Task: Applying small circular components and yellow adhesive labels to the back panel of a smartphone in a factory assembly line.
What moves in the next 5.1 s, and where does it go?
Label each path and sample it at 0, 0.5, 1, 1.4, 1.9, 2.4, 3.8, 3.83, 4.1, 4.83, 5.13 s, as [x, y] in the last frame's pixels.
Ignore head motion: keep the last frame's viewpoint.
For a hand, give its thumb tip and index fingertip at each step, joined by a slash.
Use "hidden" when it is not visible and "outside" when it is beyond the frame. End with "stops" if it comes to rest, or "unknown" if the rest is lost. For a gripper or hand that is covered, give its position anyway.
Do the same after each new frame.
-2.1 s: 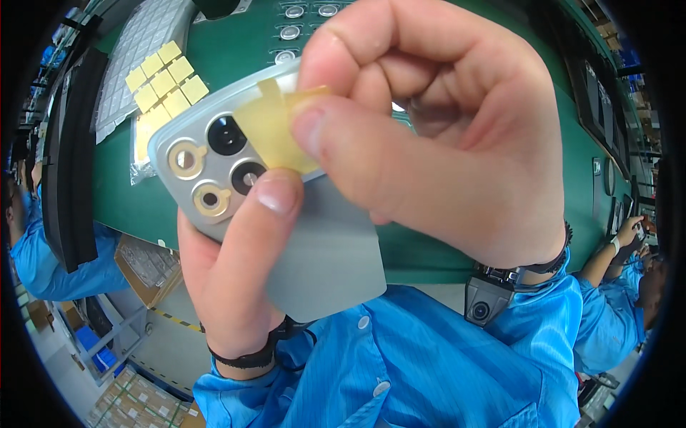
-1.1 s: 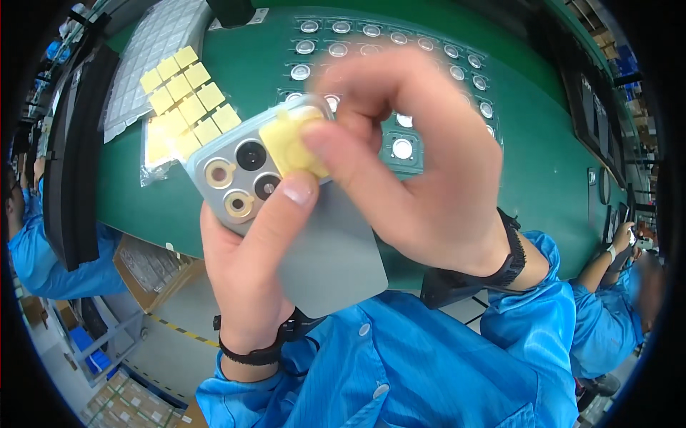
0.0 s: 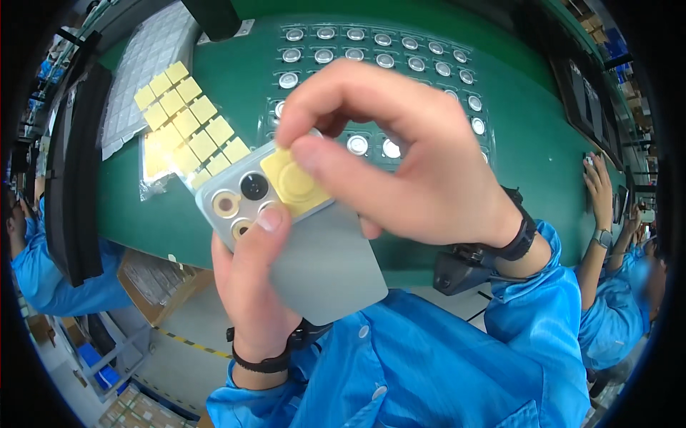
pale blue phone back panel: [300, 233] [279, 221] [288, 256] [312, 280] [313, 289] [291, 270] [74, 104] [77, 101] [68, 109] [69, 118] [69, 118]
yellow adhesive label: [295, 179] [262, 158] [295, 203] [295, 215] [283, 229] [282, 202] hidden hidden hidden hidden hidden
clear sheet of yellow labels: [195, 131] [195, 131] [195, 131] [195, 131] [195, 131] [195, 131] [195, 131] [195, 131] [195, 131] [195, 131] [180, 174]
left hand: [256, 200]/[284, 158] [175, 192]/[244, 132] [205, 251]/[256, 180] [196, 252]/[251, 179] [208, 272]/[277, 187] [205, 228]/[275, 183] [81, 97]/[72, 97] [83, 98]/[75, 97] [68, 110]/[65, 105] [174, 185]/[171, 165] [186, 176]/[180, 153]
right hand: [306, 152]/[304, 141] [279, 189]/[282, 182] [269, 198]/[318, 214] [296, 264]/[308, 229] [308, 234]/[292, 201] [277, 251]/[259, 174] [517, 217]/[492, 242] [515, 212]/[490, 238] [459, 163]/[440, 162] [316, 120]/[306, 108] [292, 212]/[280, 200]

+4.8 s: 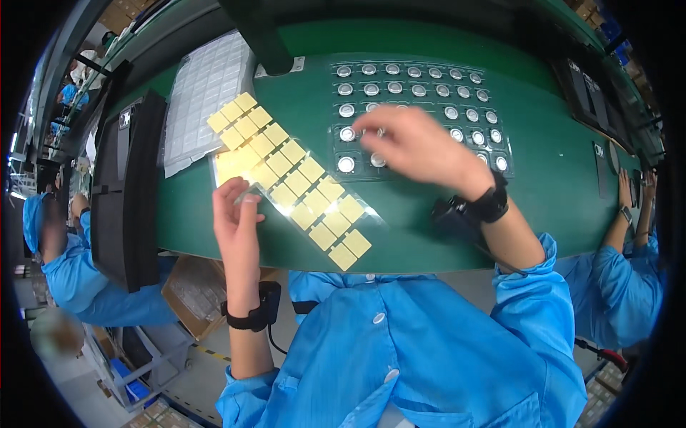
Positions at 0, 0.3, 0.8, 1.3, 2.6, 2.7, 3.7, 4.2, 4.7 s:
pale blue phone back panel: [601, 166] [601, 166] [601, 166] [601, 166] [574, 164] [559, 179] [319, 248] [318, 248] [328, 249]
small round silver component: [402, 110] [402, 110] [402, 110] [402, 110] [402, 110] [402, 110] [400, 102] [403, 104] [340, 204]
clear sheet of yellow labels: [289, 179] [291, 172] [293, 165] [300, 158] [286, 157] stops
left hand: [251, 195]/[244, 179] [257, 189]/[252, 170] [324, 215]/[321, 191] [326, 215]/[323, 196] [258, 209]/[247, 191] [260, 208]/[253, 187] [309, 230]/[323, 195] [311, 226]/[329, 194] [341, 216]/[329, 184]
right hand: [374, 140]/[363, 131] [357, 214]/[346, 205] [355, 206]/[336, 189] [355, 211]/[337, 196] [569, 181]/[580, 165] [552, 199]/[563, 175] [410, 122]/[404, 105] [410, 105]/[400, 101] [347, 212]/[339, 206]

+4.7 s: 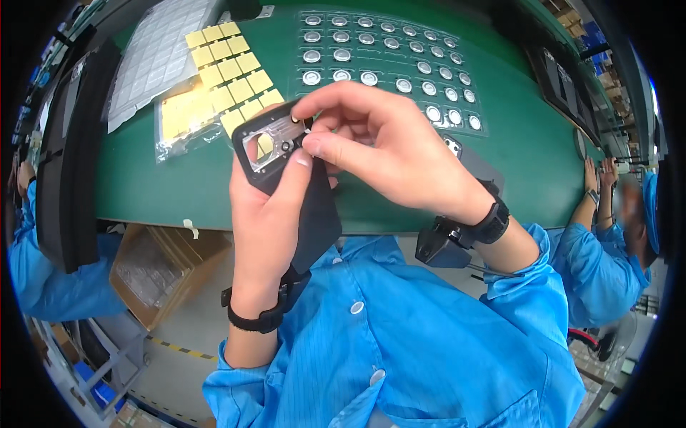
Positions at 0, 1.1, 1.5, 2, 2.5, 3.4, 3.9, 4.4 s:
pale blue phone back panel: [292, 182] [273, 237] [257, 232] [264, 225] [236, 202] [240, 232] [218, 191] [226, 184]
small round silver component: [304, 139] [263, 169] [257, 166] [262, 176] [256, 179] [248, 184] [231, 135] [240, 129]
clear sheet of yellow labels: [238, 86] [238, 86] [238, 86] [238, 86] [238, 86] [238, 86] [253, 104] [249, 99]
left hand: [306, 151]/[292, 116] [303, 197]/[286, 137] [236, 178]/[264, 142] [251, 175]/[277, 140] [243, 178]/[242, 116] [244, 212]/[273, 185] [219, 154]/[240, 132] [228, 147]/[252, 124]
right hand: [315, 142]/[304, 139] [287, 167]/[277, 155] [274, 166]/[269, 156] [275, 163]/[272, 143] [278, 200]/[268, 176] [295, 156]/[297, 136] [313, 148]/[309, 138] [315, 157]/[313, 152]

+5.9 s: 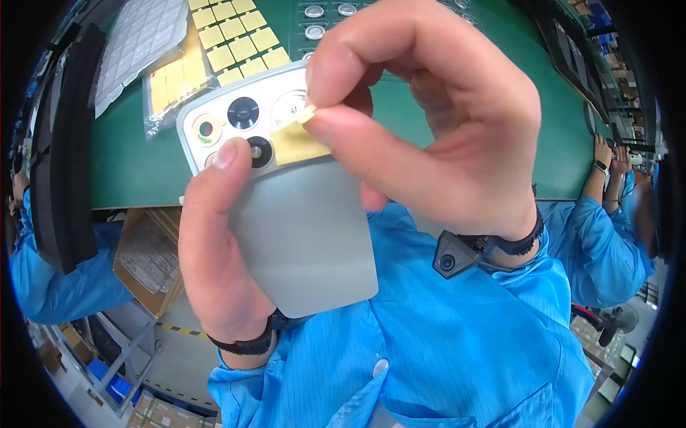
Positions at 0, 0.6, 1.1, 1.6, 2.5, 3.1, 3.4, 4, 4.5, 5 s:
pale blue phone back panel: [289, 193] [291, 194] [287, 188] [298, 195] [291, 191] [295, 212] [297, 213] hidden [45, 94] [55, 81]
pale blue phone back panel: [485, 133] [485, 133] [485, 133] [485, 133] [485, 133] [485, 133] [485, 133] [484, 144] [453, 116] [455, 88]
yellow adhesive label: [298, 140] [293, 129] [308, 123] [313, 140] [306, 136] [324, 161] [334, 156] hidden hidden hidden
left hand: [202, 149]/[249, 105] [284, 158]/[278, 112] [281, 159]/[277, 119] [255, 145]/[331, 124] [244, 141]/[306, 128] [282, 171]/[321, 136] [226, 193]/[328, 165] unknown
right hand: [340, 113]/[341, 95] [315, 123]/[321, 122] [318, 69]/[328, 52] [311, 99]/[300, 128] [327, 130]/[304, 99] [338, 122]/[316, 146] [352, 96]/[325, 114] [487, 169]/[513, 136] [461, 149]/[484, 100] [455, 141]/[470, 76]

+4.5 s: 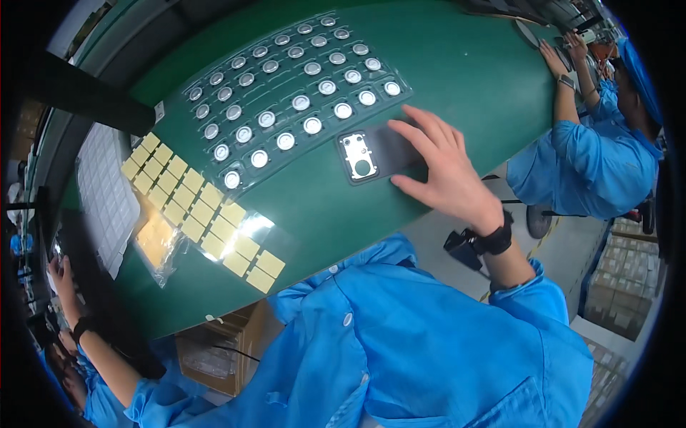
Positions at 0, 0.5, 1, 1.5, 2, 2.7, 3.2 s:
pale blue phone back panel: [56, 262] [69, 270] stops
pale blue phone back panel: [381, 151] [341, 169] [238, 285] [244, 265] [216, 253] [243, 258] [251, 248]
small round silver component: [243, 135] [243, 135] [252, 133] [233, 159] [204, 234] [188, 244] hidden
left hand: [63, 255]/[56, 252] [88, 283]/[81, 243] [220, 284]/[232, 256] [236, 261]/[240, 229] [216, 237]/[193, 216] [242, 247]/[196, 215] [240, 227]/[217, 193]
right hand: [403, 174]/[401, 117] [366, 211]/[345, 154] [263, 136]/[253, 121] [242, 150]/[225, 147] [218, 224]/[209, 220] [204, 223]/[201, 218] [226, 208]/[210, 202]

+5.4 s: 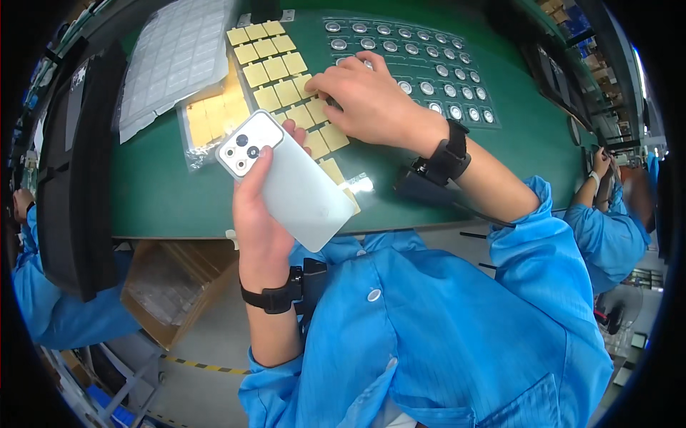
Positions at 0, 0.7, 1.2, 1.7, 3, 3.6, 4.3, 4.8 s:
pale blue phone back panel: [286, 180] [288, 173] [295, 160] [309, 174] [370, 206] [368, 205] [365, 207] [362, 209]
small round silver component: [265, 131] [258, 121] [270, 110] [303, 112] [372, 147] hidden hidden hidden
yellow adhesive label: [305, 86] [318, 111] [314, 106] [365, 124] [400, 161] [391, 152] [381, 156] [367, 160]
clear sheet of yellow labels: [295, 107] [293, 102] [293, 99] [304, 79] stops
left hand: [266, 145]/[277, 124] [269, 139]/[273, 117] [277, 126]/[278, 105] [292, 136]/[309, 115] [380, 182]/[342, 140] [380, 182]/[354, 140] [379, 181]/[357, 143] [375, 187]/[358, 147]
right hand: [334, 102]/[316, 93] [337, 103]/[335, 103] [336, 105]/[333, 105] [389, 118]/[388, 106] [417, 138]/[433, 122] [403, 137]/[423, 121] [393, 126]/[406, 115] [385, 109]/[394, 100]

